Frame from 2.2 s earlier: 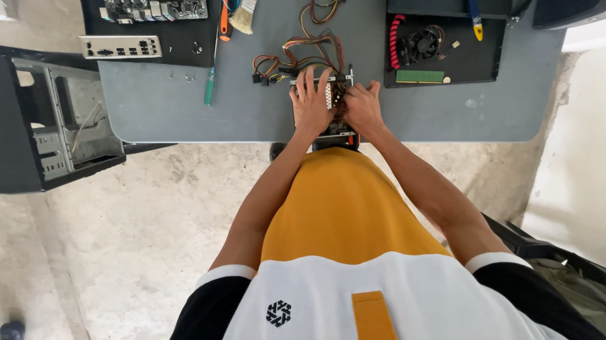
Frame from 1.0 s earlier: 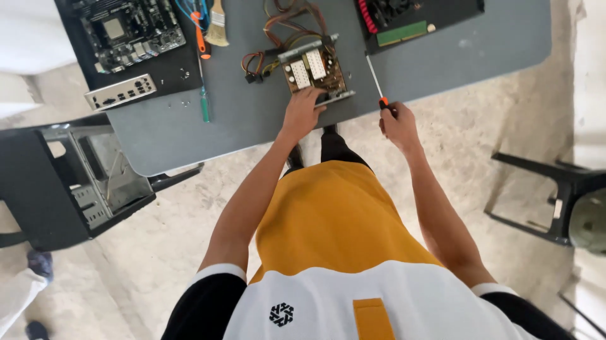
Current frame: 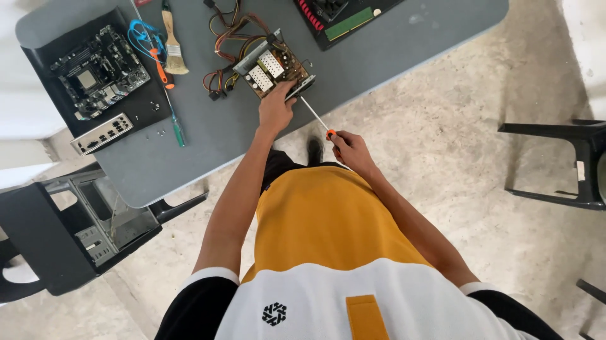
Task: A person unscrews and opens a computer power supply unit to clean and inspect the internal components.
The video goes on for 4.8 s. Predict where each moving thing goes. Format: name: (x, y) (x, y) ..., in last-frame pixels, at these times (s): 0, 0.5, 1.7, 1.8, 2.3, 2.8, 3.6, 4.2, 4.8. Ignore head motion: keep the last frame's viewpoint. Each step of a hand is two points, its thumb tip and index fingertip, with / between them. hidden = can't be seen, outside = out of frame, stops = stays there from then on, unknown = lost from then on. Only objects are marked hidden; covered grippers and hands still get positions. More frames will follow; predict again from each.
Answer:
open power supply unit with cables: (275, 71) (274, 70) (272, 70) (273, 70) (273, 67) (262, 65) (262, 65) (262, 65) (256, 61)
orange and black screwdriver: (329, 133) (331, 133) (325, 134) (324, 136) (326, 130) (328, 125) (327, 117) (323, 114) (325, 105)
left hand: (294, 96)/(295, 80) (294, 97)/(296, 80) (292, 96)/(293, 81) (292, 95)/(294, 81) (296, 97)/(285, 67) (314, 95)/(310, 105) (307, 88)/(306, 96) (302, 91)/(305, 89) (287, 77)/(292, 81)
right hand: (334, 136)/(327, 139) (333, 137)/(328, 138) (323, 142)/(330, 142) (319, 142)/(326, 142) (328, 141)/(335, 135) (331, 135)/(334, 125) (324, 131)/(326, 113) (311, 111)/(312, 104) (309, 105)/(314, 98)

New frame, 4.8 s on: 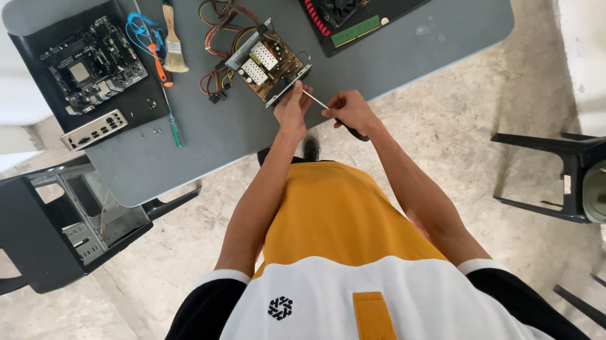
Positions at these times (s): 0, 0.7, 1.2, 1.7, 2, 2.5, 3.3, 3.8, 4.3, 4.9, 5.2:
orange and black screwdriver: (336, 113) (364, 127) (383, 151) (324, 127) (321, 122) (321, 122) (319, 123) stops
left hand: (300, 83)/(303, 87) (315, 92)/(318, 98) (341, 110)/(335, 113) (291, 106)/(278, 77) (279, 101)/(279, 82) (278, 102)/(277, 84) stops
right hand: (321, 113)/(325, 105) (351, 124)/(358, 122) (378, 141)/(373, 147) (319, 121)/(316, 129) (317, 116)/(315, 117) (316, 117)/(314, 116) (314, 119)/(312, 121) (314, 120)/(312, 121) (313, 119)/(311, 122) (312, 120)/(313, 122) (311, 121)/(316, 132)

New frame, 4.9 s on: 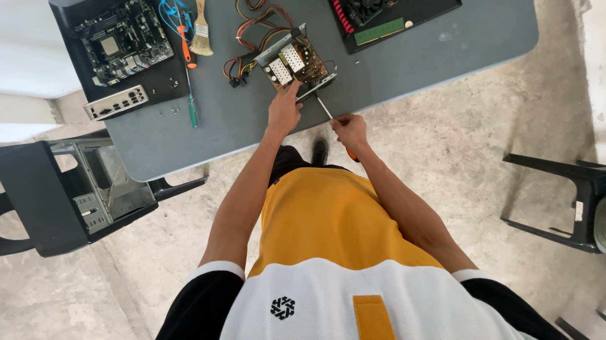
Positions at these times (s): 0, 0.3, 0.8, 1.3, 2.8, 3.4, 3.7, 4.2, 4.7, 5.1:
orange and black screwdriver: (336, 125) (336, 126) (336, 137) (336, 137) (350, 133) (350, 128) (351, 127) (352, 125) (348, 127) (346, 124)
left hand: (300, 102)/(301, 83) (300, 102)/(301, 83) (298, 104)/(299, 84) (311, 108)/(292, 82) (340, 109)/(335, 121) (334, 104)/(330, 116) (332, 104)/(331, 113) (335, 100)/(333, 111) (329, 101)/(330, 110) (327, 100)/(325, 110)
right hand: (331, 119)/(332, 122) (330, 120)/(333, 132) (334, 142)/(335, 130) (326, 147)/(333, 131) (353, 144)/(347, 135) (347, 143)/(351, 125) (347, 132)/(352, 124) (353, 137)/(358, 118) (350, 137)/(352, 123) (344, 138)/(354, 120)

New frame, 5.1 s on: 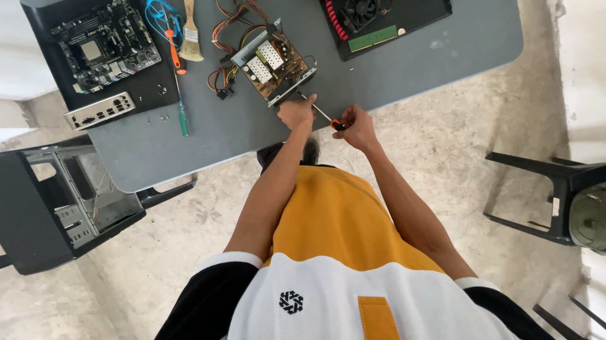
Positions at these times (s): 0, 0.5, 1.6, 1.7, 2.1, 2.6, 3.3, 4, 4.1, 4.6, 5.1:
orange and black screwdriver: (334, 123) (331, 124) (353, 135) (353, 135) (362, 137) (364, 147) (300, 144) (300, 146) (300, 146) (301, 147) (312, 138)
left hand: (315, 98)/(313, 109) (309, 96)/(307, 102) (296, 91)/(295, 97) (294, 91)/(291, 99) (319, 89)/(319, 98) (318, 118)/(318, 115) (260, 108)/(261, 92) (270, 111)/(265, 89) (268, 109)/(264, 90) (270, 108)/(264, 89) (271, 86)/(268, 95)
right hand: (332, 137)/(342, 118) (333, 132)/(337, 121) (355, 142)/(355, 132) (356, 143)/(355, 131) (367, 143)/(365, 133) (366, 151)/(362, 142) (300, 150)/(299, 140) (300, 151)/(298, 141) (300, 151)/(298, 141) (300, 152)/(299, 142) (318, 142)/(325, 136)

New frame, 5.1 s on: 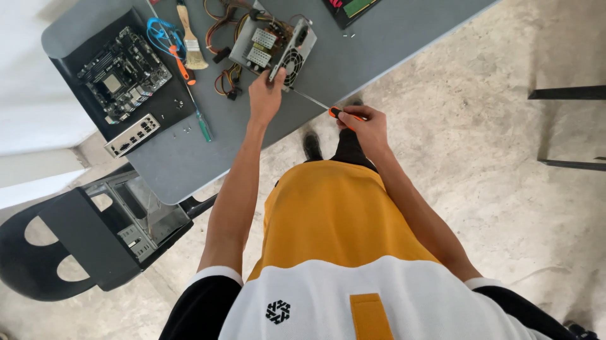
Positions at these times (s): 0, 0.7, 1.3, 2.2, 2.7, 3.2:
open power supply unit with cables: (274, 49) (281, 40) (275, 35) (279, 33) (282, 33) (286, 41)
orange and black screwdriver: (333, 111) (316, 79) (310, 74) (339, 79) (347, 95) (348, 99)
left hand: (282, 70)/(281, 80) (277, 55)/(280, 78) (273, 49)/(269, 78) (280, 48)/(284, 68) (291, 52)/(289, 65) (303, 65)/(292, 68)
right hand: (339, 114)/(345, 106) (318, 67)/(345, 93) (347, 80)/(325, 95) (360, 78)/(345, 81) (348, 108)/(362, 79) (362, 91)/(354, 100)

